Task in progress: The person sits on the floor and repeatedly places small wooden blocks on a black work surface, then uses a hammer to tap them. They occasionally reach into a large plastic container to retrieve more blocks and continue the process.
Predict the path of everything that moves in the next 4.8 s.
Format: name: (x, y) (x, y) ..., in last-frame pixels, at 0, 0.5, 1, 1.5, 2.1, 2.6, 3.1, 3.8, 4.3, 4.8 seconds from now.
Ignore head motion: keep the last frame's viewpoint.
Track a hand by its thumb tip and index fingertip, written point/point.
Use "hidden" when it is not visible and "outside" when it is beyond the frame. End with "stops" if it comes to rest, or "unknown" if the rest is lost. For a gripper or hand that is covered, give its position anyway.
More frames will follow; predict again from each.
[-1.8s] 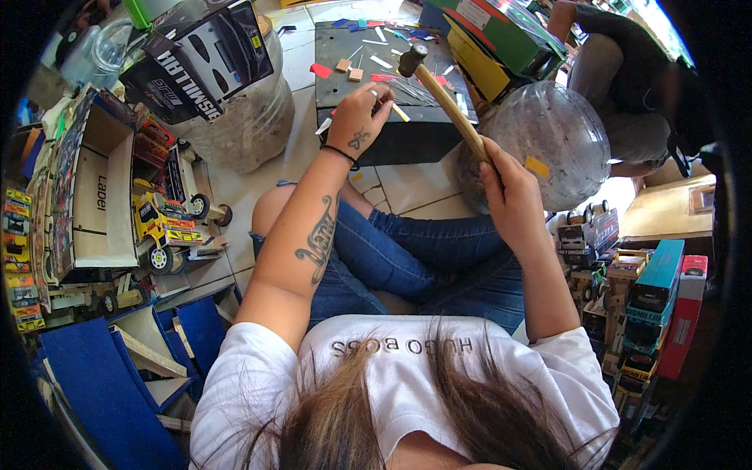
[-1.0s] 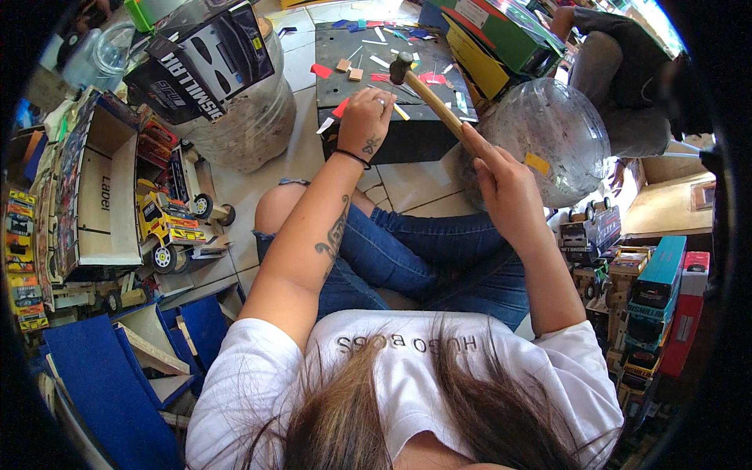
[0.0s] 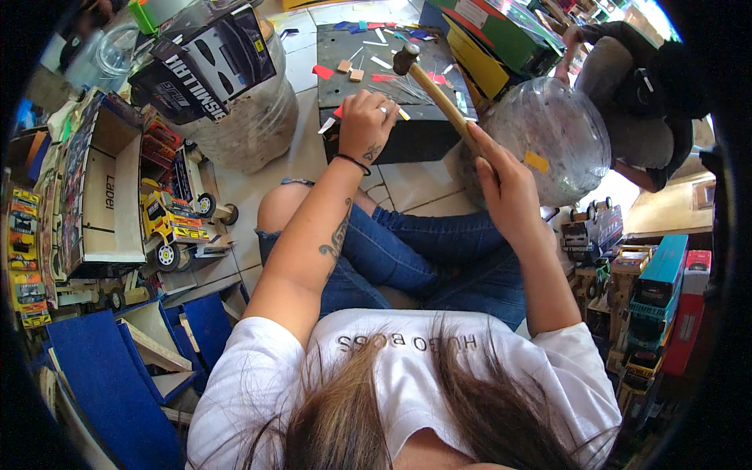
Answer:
wooden-handled hammer: (443, 103) (450, 115) (428, 132) (423, 139) (415, 121) (431, 122) (468, 116) (455, 106) (440, 111) (440, 109)
left hand: (396, 105)/(390, 107) (385, 116)/(383, 105) (370, 115)/(367, 108) (366, 110)/(363, 106) (370, 120)/(369, 114) (366, 113)/(370, 106) (370, 100)/(370, 94) (396, 96)/(388, 98) stops
right hand: (481, 162)/(473, 121) (478, 172)/(474, 134) (455, 183)/(450, 148) (450, 183)/(444, 149) (443, 171)/(435, 136) (452, 167)/(448, 133) (481, 167)/(486, 132) (479, 165)/(480, 126) (470, 161)/(464, 120) (471, 158)/(464, 117)

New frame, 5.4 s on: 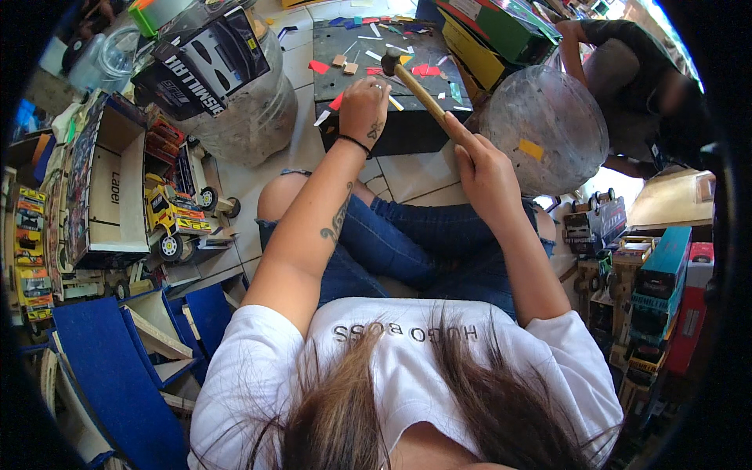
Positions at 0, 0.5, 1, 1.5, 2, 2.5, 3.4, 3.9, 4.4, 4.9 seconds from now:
wooden-handled hammer: (427, 101) (429, 97) (438, 67) stops
small wooden block with nail: hidden hidden (345, 70) (345, 102) (342, 102) (354, 100) (367, 98) (374, 98) stops
left hand: (389, 88)/(382, 90) (388, 89)/(381, 91) (348, 66)/(338, 64) (366, 96)/(358, 78) (354, 100)/(351, 79) (366, 99)/(361, 76) (370, 106)/(369, 100) (379, 105)/(378, 95) stops
right hand: (461, 149)/(451, 110) (463, 144)/(454, 106) (450, 99)/(454, 73) (573, 124)/(571, 118) (529, 149)/(526, 147) (544, 151)/(542, 147) (400, 91)/(404, 76) (403, 70)/(406, 68) (405, 79)/(405, 74) (391, 84)/(396, 78)

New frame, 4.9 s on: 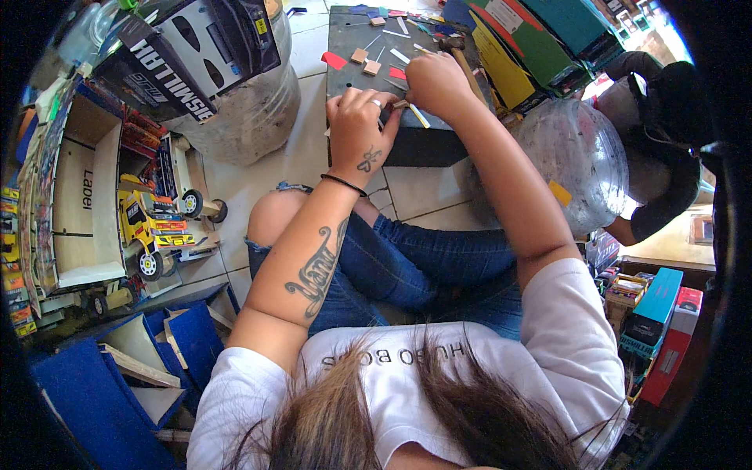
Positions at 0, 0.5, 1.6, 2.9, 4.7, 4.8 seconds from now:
tiny wooden piece: (427, 77) (424, 68) (407, 102) hidden hidden hidden
right hand: (412, 90)/(418, 83) (430, 70)/(427, 69) (407, 97)/(412, 93) (415, 97)/(418, 85) (471, 119)/(481, 98) (472, 116)/(482, 96)

